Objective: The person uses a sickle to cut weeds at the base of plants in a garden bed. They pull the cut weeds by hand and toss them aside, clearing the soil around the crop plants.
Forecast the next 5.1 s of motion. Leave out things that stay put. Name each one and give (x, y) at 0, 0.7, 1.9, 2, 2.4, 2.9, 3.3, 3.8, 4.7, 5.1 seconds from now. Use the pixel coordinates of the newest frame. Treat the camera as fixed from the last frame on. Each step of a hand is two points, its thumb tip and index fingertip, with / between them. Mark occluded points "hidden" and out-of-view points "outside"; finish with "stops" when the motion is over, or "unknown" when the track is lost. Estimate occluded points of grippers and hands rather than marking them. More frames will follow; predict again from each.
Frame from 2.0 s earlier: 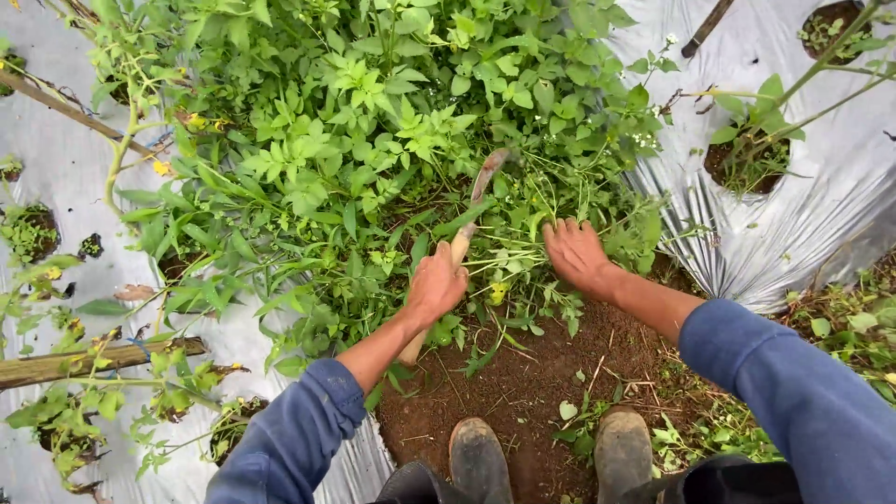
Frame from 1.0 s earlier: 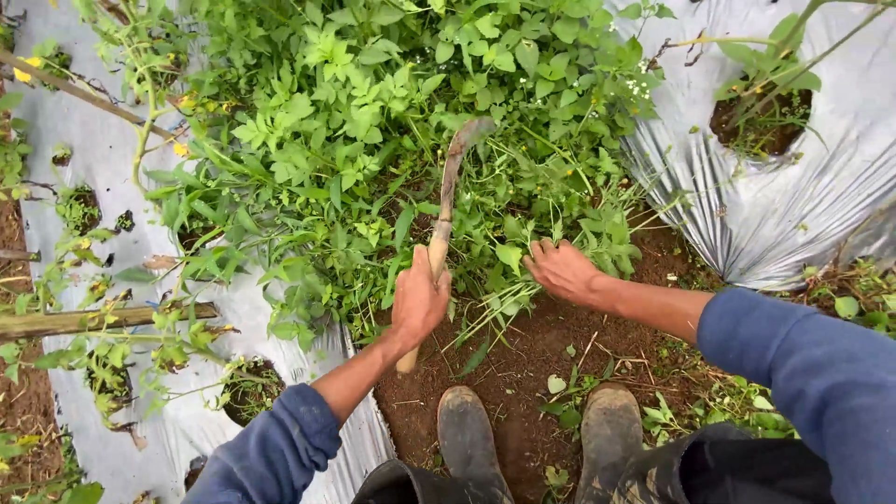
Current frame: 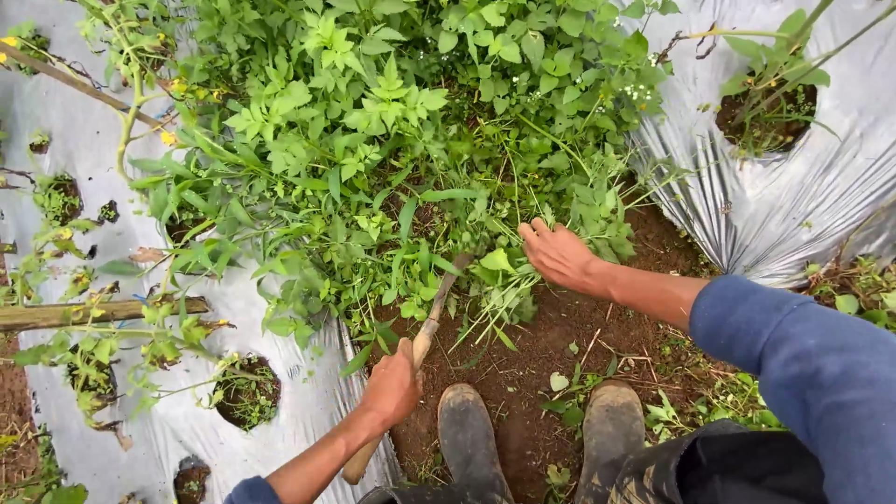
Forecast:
sickle with wooden handle: (428, 329) (456, 306) (487, 161) (490, 172) (446, 244) (427, 246) (498, 129) (519, 195) (455, 250) (445, 83)
bunch of cut green weeds: (539, 259) (558, 257) (582, 191) (579, 198) (559, 221) (573, 261) (598, 251) (625, 185) (596, 278) (592, 228)
left hand: (416, 377)/(418, 359) (433, 349)/(443, 339) (475, 208)/(473, 197) (473, 215)/(473, 200) (435, 303)/(431, 277) (422, 297)/(420, 290) (504, 168)/(492, 167) (514, 229)/(507, 222) (447, 293)/(441, 279) (461, 132)/(448, 127)
right hand: (552, 245)/(527, 242) (560, 249)/(550, 240) (576, 184)/(588, 162) (570, 190)/(579, 177) (549, 216)/(549, 200) (575, 260)/(585, 261) (594, 253)/(605, 260) (631, 169)/(619, 144) (604, 270)/(609, 276) (596, 211)/(582, 205)

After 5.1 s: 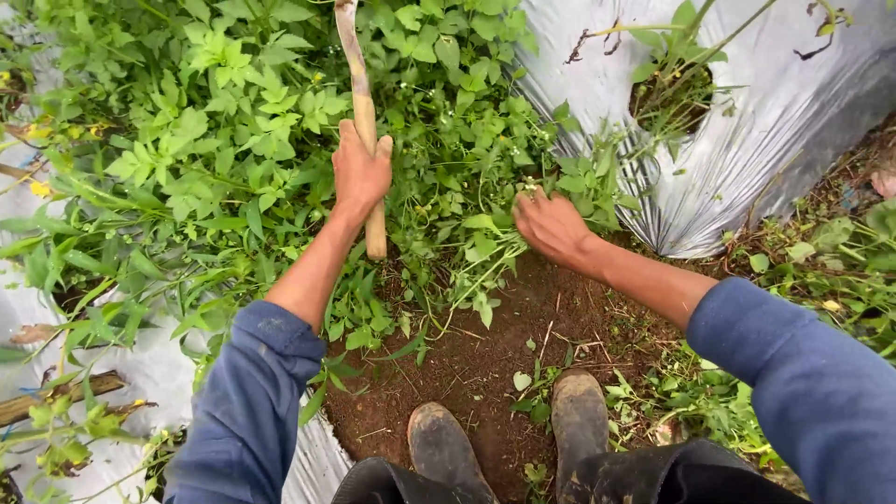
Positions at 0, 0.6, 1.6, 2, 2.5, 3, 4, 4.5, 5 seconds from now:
sickle with wooden handle: (361, 92) (427, 170) (222, 272) (314, 229) (329, 249) (298, 225) (192, 223) (333, 157) (336, 212)
bunch of cut green weeds: (532, 224) (541, 169) (507, 248) (466, 240) (416, 183) (441, 209) (485, 217) (475, 219) (455, 166)
left hand: (387, 143)/(372, 139) (414, 212)/(413, 195) (282, 308)/(272, 309) (335, 266)/(326, 257) (346, 300)/(339, 290) (314, 281)/(309, 270) (241, 244)/(239, 244) (340, 205)/(335, 198) (338, 270)/(332, 257)
right hand: (533, 206)/(520, 202) (536, 162)/(541, 155) (505, 248)/(508, 240) (452, 249)/(423, 235) (411, 173)/(352, 176) (417, 205)/(424, 197) (486, 201)/(481, 200) (456, 211)/(422, 203) (459, 147)/(421, 114)

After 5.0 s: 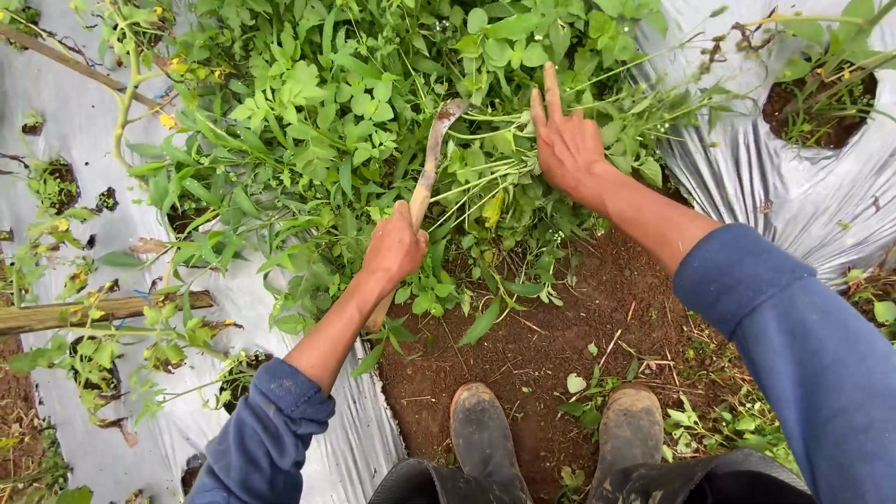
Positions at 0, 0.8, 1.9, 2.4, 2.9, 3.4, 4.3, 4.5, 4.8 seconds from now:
sickle with wooden handle: (426, 181) (387, 328) (426, 430) (292, 312) (364, 264) (384, 272) (421, 286) (443, 309) (433, 329)
bunch of cut green weeds: (553, 151) (538, 202) (600, 233) (514, 308) (447, 215) (458, 213) (536, 243) (539, 241) (545, 245)
left hand: (417, 238)/(414, 224) (379, 385)/(384, 369) (414, 485)/(410, 475) (335, 343)/(321, 350) (377, 292)/(369, 289) (382, 308)/(379, 301) (412, 324)/(429, 344) (426, 337)/(451, 370) (421, 368)/(439, 380)
right hand: (562, 131)/(527, 92) (530, 197)/(541, 200) (582, 224)/(605, 238) (509, 315)/(508, 314) (430, 217)/(387, 202) (451, 212)/(439, 198) (526, 240)/(524, 224) (530, 242)/(524, 224) (532, 252)/(542, 240)

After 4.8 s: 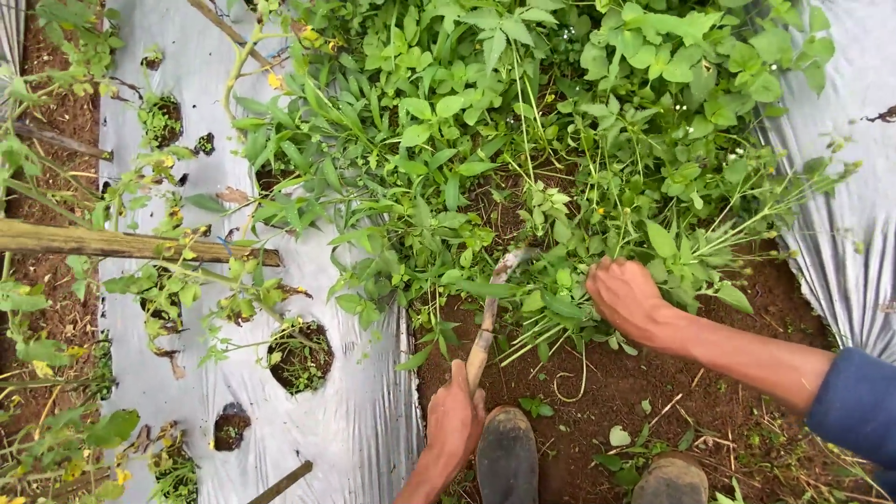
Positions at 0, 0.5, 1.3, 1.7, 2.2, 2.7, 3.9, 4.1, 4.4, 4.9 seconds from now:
sickle with wooden handle: (483, 340) (509, 335) (470, 374) (407, 367) (478, 319) (462, 390) (501, 354) (500, 390) (439, 343) (523, 280)
bunch of cut green weeds: (616, 283) (632, 293) (626, 409) (571, 361) (588, 299) (581, 342) (633, 368) (627, 387) (612, 378) (642, 300)
left hand: (462, 375)/(478, 393) (489, 366)/(504, 391) (465, 424)/(459, 409) (432, 406)/(422, 395) (476, 372)/(471, 361) (447, 442)/(443, 433) (476, 387)/(483, 417) (471, 392)/(470, 449) (445, 397)/(440, 393) (503, 339)/(504, 324)
right hand: (601, 287)/(614, 277) (613, 291)/(627, 291) (613, 402)/(610, 402) (564, 359)/(537, 350) (581, 296)/(554, 279) (566, 343)/(555, 319) (612, 361)/(624, 369) (604, 386)/(624, 412) (602, 363)/(576, 349) (630, 304)/(631, 288)

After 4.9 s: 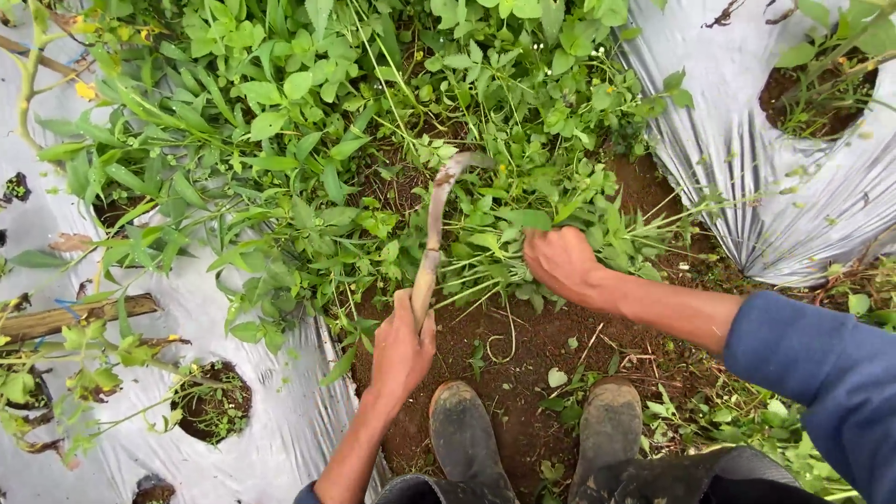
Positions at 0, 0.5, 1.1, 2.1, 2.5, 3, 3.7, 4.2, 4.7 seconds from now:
sickle with wooden handle: (430, 259) (441, 359) (252, 353) (326, 338) (366, 423) (333, 379) (446, 306) (475, 379) (412, 313)
bunch of cut green weeds: (553, 245) (570, 286) (472, 278) (433, 227) (446, 257) (640, 165) outside outside outside
left hand: (424, 325)/(423, 309) (429, 406)/(430, 409) (300, 385)/(287, 383) (354, 397)/(347, 384) (387, 479)/(375, 480) (366, 426)/(352, 429) (445, 365)/(423, 352) (463, 403)/(447, 395) (400, 343)/(388, 346)
right hand: (543, 252)/(541, 236) (544, 286)/(564, 292) (454, 317)/(455, 310) (382, 267)/(377, 262) (404, 285)/(389, 280) (686, 256)/(695, 246) outside (633, 327)/(636, 308) (572, 379)/(566, 356)

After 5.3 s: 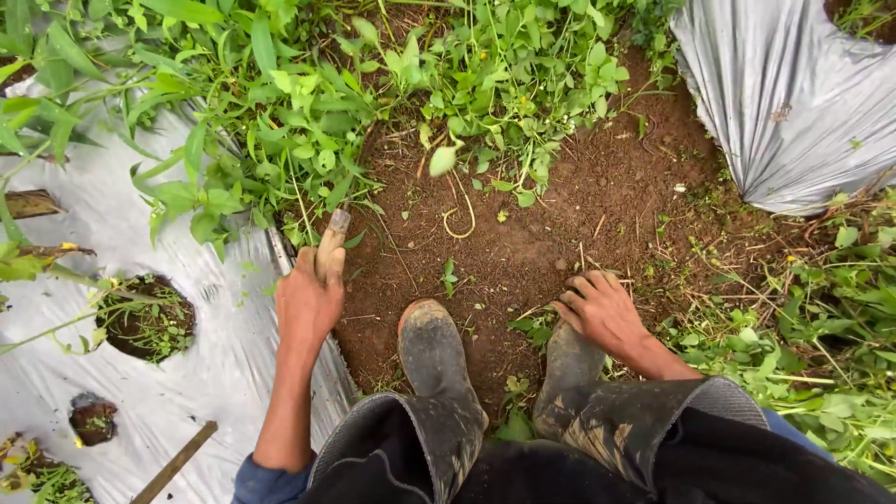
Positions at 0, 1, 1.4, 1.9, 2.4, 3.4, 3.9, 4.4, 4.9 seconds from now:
sickle with wooden handle: (337, 225) (442, 247) (445, 218) (440, 239) (407, 304) (430, 240) (416, 251) (414, 258) (415, 296)
left hand: (332, 263)/(330, 264) (440, 265)/(414, 271) (442, 255)/(417, 254) (433, 261)/(406, 260) (405, 331)/(383, 336) (424, 266)/(407, 288) (414, 282)/(395, 299) (409, 296)/(397, 317) (409, 322)/(393, 337)
right hand: (556, 306)/(567, 299) (559, 305)/(560, 276) (560, 305)/(560, 275) (554, 308)/(555, 272) (541, 190)/(509, 174) (555, 68)/(534, 32) (550, 72)/(536, 33) (555, 74)/(538, 36) (410, 141)/(432, 137)

